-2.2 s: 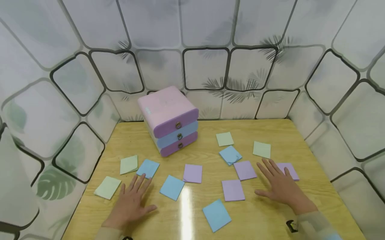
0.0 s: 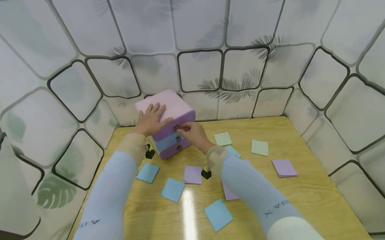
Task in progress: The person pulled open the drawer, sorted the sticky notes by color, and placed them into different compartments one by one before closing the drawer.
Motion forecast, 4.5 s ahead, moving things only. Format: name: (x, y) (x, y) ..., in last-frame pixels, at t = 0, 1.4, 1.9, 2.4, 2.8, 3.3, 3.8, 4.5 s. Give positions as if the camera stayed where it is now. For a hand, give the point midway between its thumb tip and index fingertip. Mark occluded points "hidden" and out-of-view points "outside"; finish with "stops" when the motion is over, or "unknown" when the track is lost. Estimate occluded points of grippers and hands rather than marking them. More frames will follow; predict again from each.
purple top drawer: (174, 125) (175, 128) (176, 129) (177, 130) (178, 133) (180, 135) (181, 136) (182, 137)
right hand: (179, 129) (177, 134) (179, 137) (182, 140) (185, 144) (189, 149) (191, 152) (194, 155)

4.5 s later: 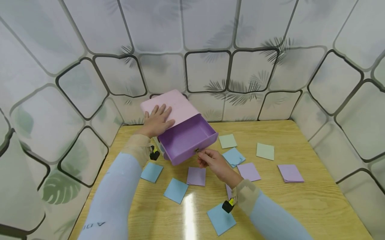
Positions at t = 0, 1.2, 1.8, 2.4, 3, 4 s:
right hand: (199, 156) (199, 157) (205, 154) (229, 150) (243, 151) (238, 158)

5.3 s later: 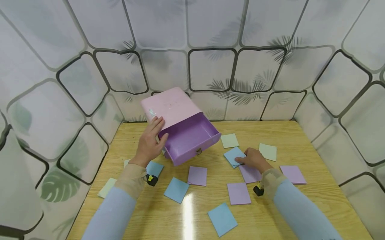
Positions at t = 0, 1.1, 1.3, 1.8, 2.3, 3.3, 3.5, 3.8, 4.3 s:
blue sticky note pad: (235, 157) (233, 157) (233, 156) (234, 144) (231, 126) (204, 120) (200, 124) (197, 131) (195, 134)
left hand: (166, 126) (177, 157) (176, 159) stops
right hand: (240, 158) (240, 153) (239, 151) (242, 140) (240, 123) (214, 116) (209, 120) (203, 125) (201, 128)

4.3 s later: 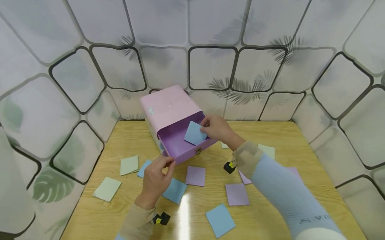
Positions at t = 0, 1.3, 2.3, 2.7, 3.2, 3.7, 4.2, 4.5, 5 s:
blue sticky note pad: (196, 133) (193, 137) (192, 140) stops
right hand: (201, 127) (196, 127) (196, 135) (196, 134) (199, 123) (213, 143) (218, 173) (219, 183) (218, 201)

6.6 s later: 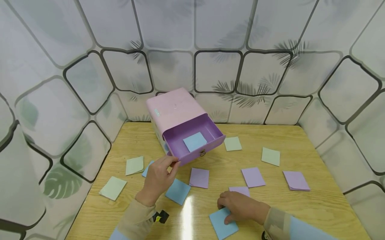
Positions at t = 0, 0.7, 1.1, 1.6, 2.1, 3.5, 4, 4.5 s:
blue sticky note pad: (224, 223) (224, 223) (224, 223) (225, 223) (225, 224) (224, 176) (222, 157) (219, 143)
right hand: (222, 216) (222, 218) (223, 219) (222, 219) (222, 222) (225, 171) (228, 154) (223, 138)

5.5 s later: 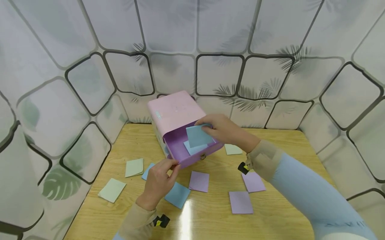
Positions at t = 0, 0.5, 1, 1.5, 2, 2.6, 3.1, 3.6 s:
blue sticky note pad: (199, 135) (195, 136) (194, 139) (194, 138) (195, 141) (196, 143) stops
right hand: (199, 126) (194, 127) (193, 129) (193, 130) (192, 133) (194, 137) (194, 139) (194, 141)

